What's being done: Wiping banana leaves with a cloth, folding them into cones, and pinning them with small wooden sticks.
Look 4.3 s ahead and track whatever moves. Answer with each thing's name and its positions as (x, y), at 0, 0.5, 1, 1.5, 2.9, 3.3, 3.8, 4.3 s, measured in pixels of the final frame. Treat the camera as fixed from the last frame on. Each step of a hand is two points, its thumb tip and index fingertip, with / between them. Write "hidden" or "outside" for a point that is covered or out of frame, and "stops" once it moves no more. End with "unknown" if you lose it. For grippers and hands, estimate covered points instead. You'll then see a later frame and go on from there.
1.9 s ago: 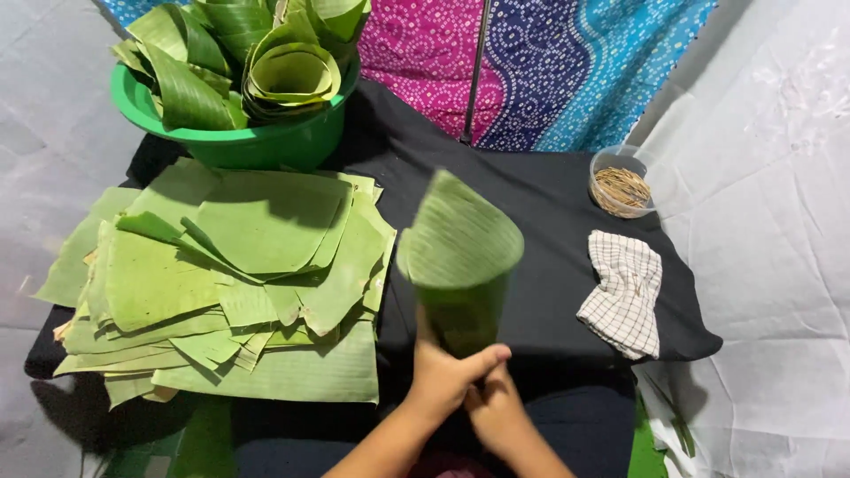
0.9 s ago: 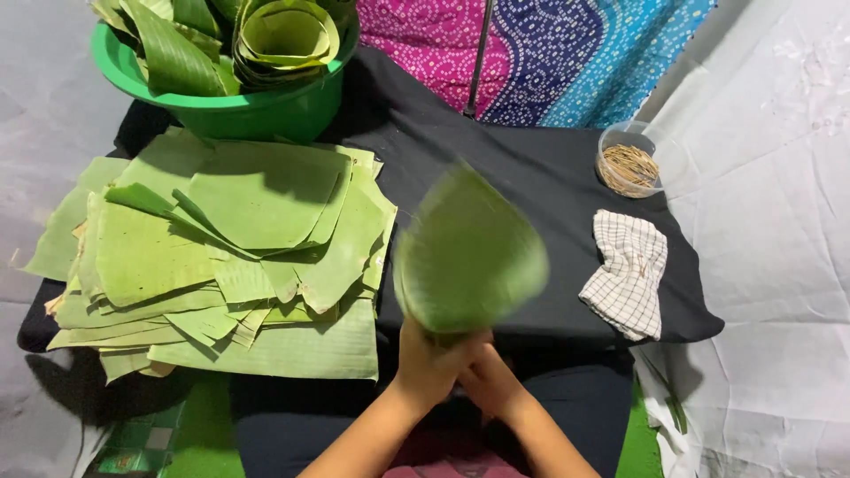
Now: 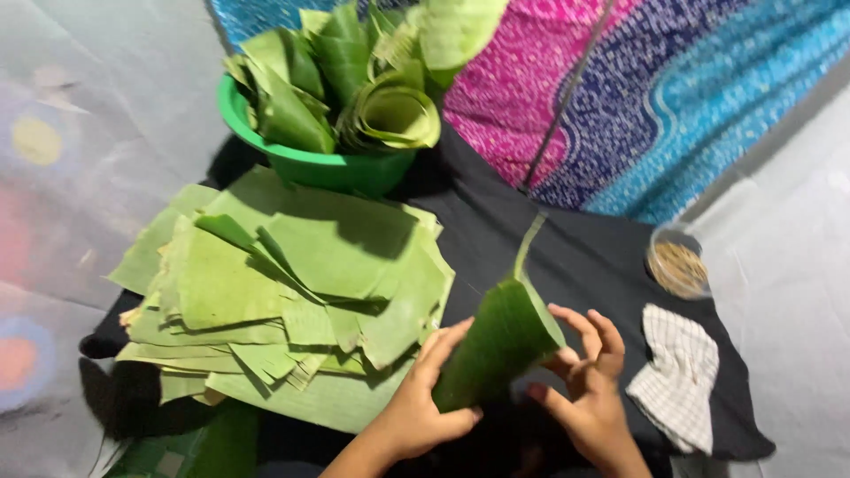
rolled banana leaf cone: (498, 335) (622, 22) outside (450, 54) stops
left hand: (472, 418)/(476, 325) (369, 268)/(365, 192) (336, 280)/(334, 245) (260, 306)/(247, 276) (261, 307)/(272, 294) (314, 318)/(317, 299) (343, 340)/(339, 313) (321, 334)/(329, 313)
right hand: (531, 393)/(567, 321) (602, 102)/(638, 87) (462, 30)/(474, 37) (383, 206)/(376, 173) (343, 273)/(321, 260) (342, 270)/(324, 255) (345, 267)/(329, 255) (355, 264)/(327, 251)

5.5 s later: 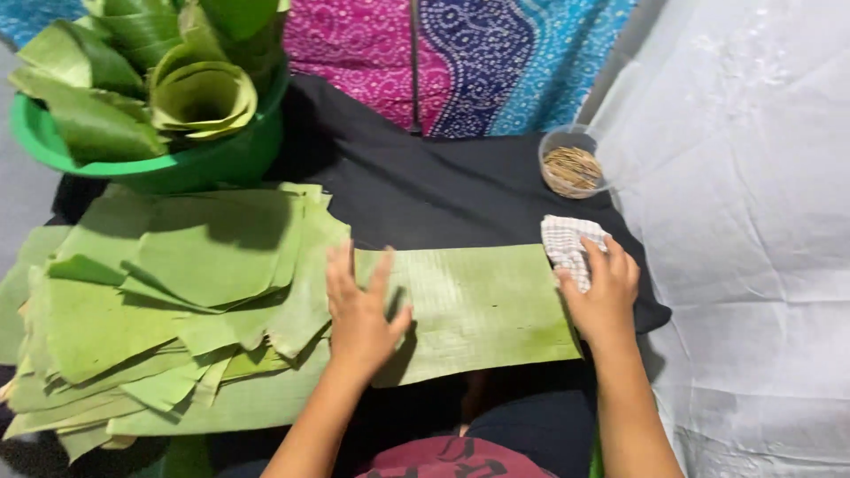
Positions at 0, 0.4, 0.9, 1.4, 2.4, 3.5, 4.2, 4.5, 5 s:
banana leaf piece: (465, 308) (486, 285) (468, 280) (488, 276) (494, 283) (490, 285) (484, 281) (482, 283) (477, 285)
white checked cloth: (571, 247) (634, 230) (379, 291) (444, 279) (449, 259) (463, 296) (432, 302) (473, 283) (501, 259)
left hand: (408, 310)/(389, 257) (457, 320)/(445, 277) (417, 318)/(415, 280) (394, 311)/(399, 279) (392, 317)/(394, 276) (395, 310)/(390, 278) (395, 310)/(392, 281) (396, 311)/(392, 278) (404, 313)/(396, 277)
right hand: (555, 276)/(577, 241) (635, 259)/(626, 228) (405, 336)/(387, 312) (409, 297)/(407, 259) (432, 267)/(427, 234) (453, 295)/(440, 273) (416, 306)/(404, 275) (457, 287)/(448, 254) (475, 260)/(486, 225)

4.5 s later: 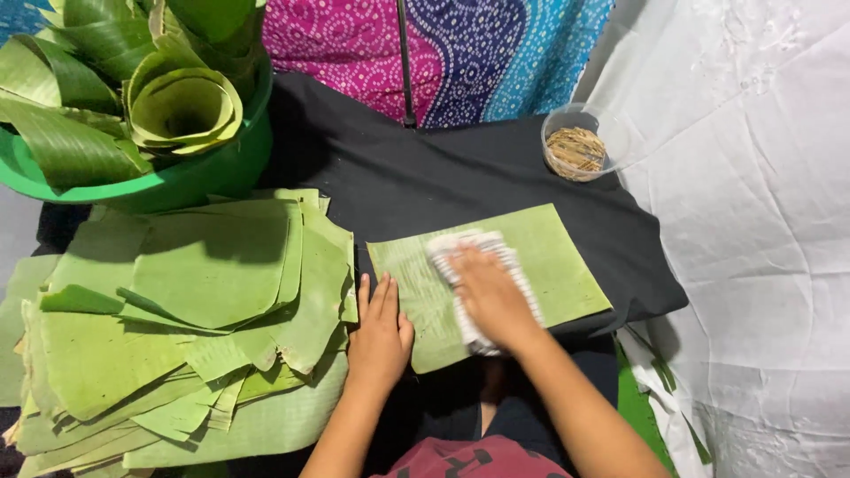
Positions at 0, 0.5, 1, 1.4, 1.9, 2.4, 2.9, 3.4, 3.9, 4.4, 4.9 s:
banana leaf piece: (489, 281) (483, 285) (500, 276) (483, 285) (503, 277) (481, 282) (504, 279) (477, 284) (483, 282) (521, 301) (524, 283)
white checked cloth: (481, 285) (508, 256) (458, 268) (526, 249) (467, 301) (532, 257) (465, 266) (502, 272) (519, 311) (643, 299) (779, 319)
left hand: (401, 317)/(394, 283) (410, 318)/(398, 282) (407, 320)/(395, 285) (408, 319)/(397, 285) (404, 319)/(395, 285) (407, 318)/(396, 284) (402, 320)/(391, 284) (402, 319)/(393, 284) (401, 324)/(406, 284) (444, 398)/(470, 342) (409, 282)/(419, 285)
right hand: (463, 288)/(451, 255) (479, 258)/(489, 220) (434, 277)/(424, 240) (491, 247)/(504, 210) (434, 305)/(437, 261) (496, 258)/(514, 219) (437, 270)/(439, 232) (469, 272)/(480, 234) (496, 316)/(493, 275) (666, 298)/(673, 275) (811, 341)/(824, 298)

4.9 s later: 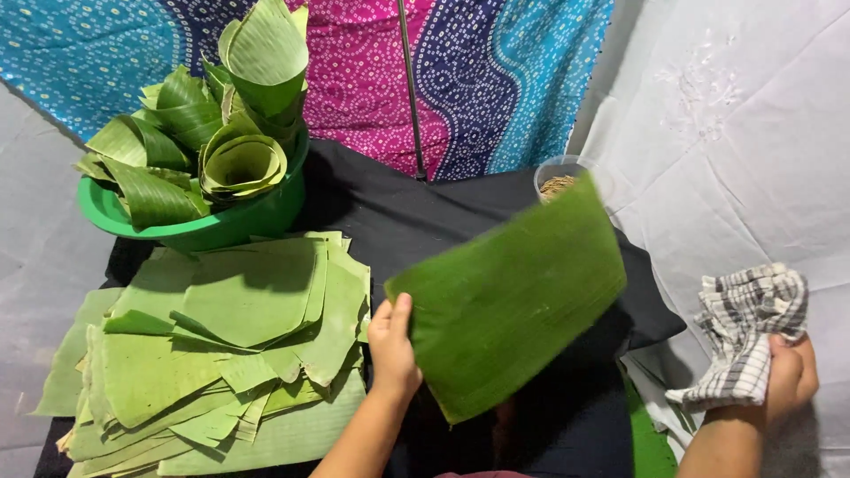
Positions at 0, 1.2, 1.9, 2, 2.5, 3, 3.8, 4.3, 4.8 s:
banana leaf piece: (507, 303) (465, 324) (485, 301) (489, 297) (456, 316) (487, 306) (477, 306) (453, 320) (460, 308)
white checked cloth: (744, 332) (476, 264) (423, 343) (448, 323) (483, 287) (426, 292) (399, 332) (508, 283) (570, 292)
left hand: (406, 304)/(415, 307) (437, 364)/(401, 324) (414, 348)/(390, 311) (419, 351)/(390, 314) (419, 356)/(395, 320) (412, 361)/(400, 316) (398, 340)/(360, 305) (435, 389)/(422, 327) (412, 386)/(431, 357)
right hand: (773, 350)/(780, 310) (469, 271)/(467, 246) (414, 349)/(413, 313) (440, 329)/(442, 294) (473, 292)/(485, 261) (437, 307)/(416, 274) (395, 347)/(391, 305) (521, 290)/(513, 259) (566, 302)/(568, 275)

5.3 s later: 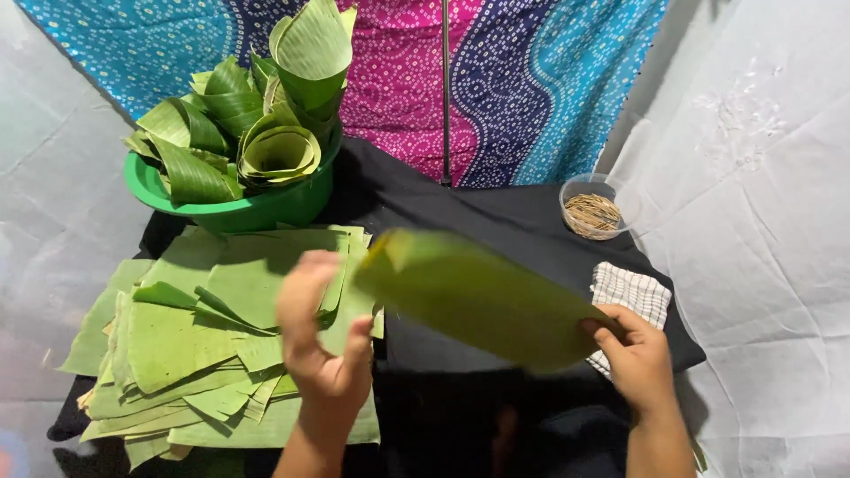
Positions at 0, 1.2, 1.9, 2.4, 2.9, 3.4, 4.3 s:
banana leaf piece: (475, 300) (446, 311) (474, 387) (477, 373) (451, 340) (468, 318) (474, 333)
left hand: (373, 319)/(338, 277) (444, 415)/(464, 365) (417, 386)/(417, 332) (434, 392)/(427, 360) (405, 383)/(415, 326) (397, 319)/(431, 308) (409, 328)/(430, 319)
right hand: (594, 334)/(589, 311) (440, 437)/(444, 412) (453, 361)/(433, 349) (452, 383)/(437, 373) (533, 301)/(526, 296) (564, 371)/(548, 298) (500, 363)/(488, 360)

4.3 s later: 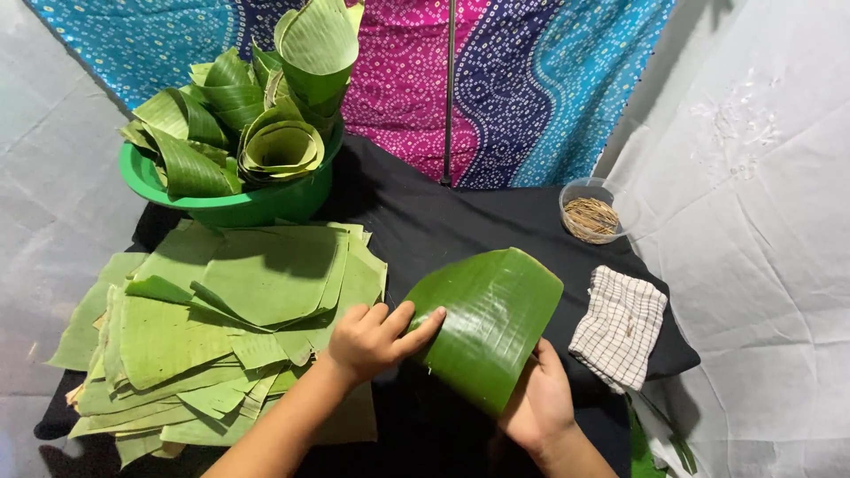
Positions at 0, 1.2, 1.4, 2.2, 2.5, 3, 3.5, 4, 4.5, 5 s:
banana leaf piece: (485, 325) (471, 324) (431, 296) (465, 301) (446, 309) (518, 298) (544, 261) (543, 241) (523, 250) (491, 261)
left hand: (420, 320)/(442, 311) (448, 403)/(449, 349) (428, 369)/(433, 349) (448, 356)/(431, 318) (469, 378)/(483, 364) (512, 316)/(517, 301) (550, 279)/(554, 268) (554, 261)/(562, 248) (526, 266)/(532, 252) (512, 288)/(521, 270)
right hand: (509, 356)/(497, 353) (534, 315)/(505, 302) (513, 346)/(529, 277) (471, 373)/(467, 337) (470, 379)/(462, 316) (615, 302)/(599, 290) (621, 217)/(617, 209) (600, 210)/(604, 215) (607, 196)/(602, 190) (570, 285)/(566, 288)

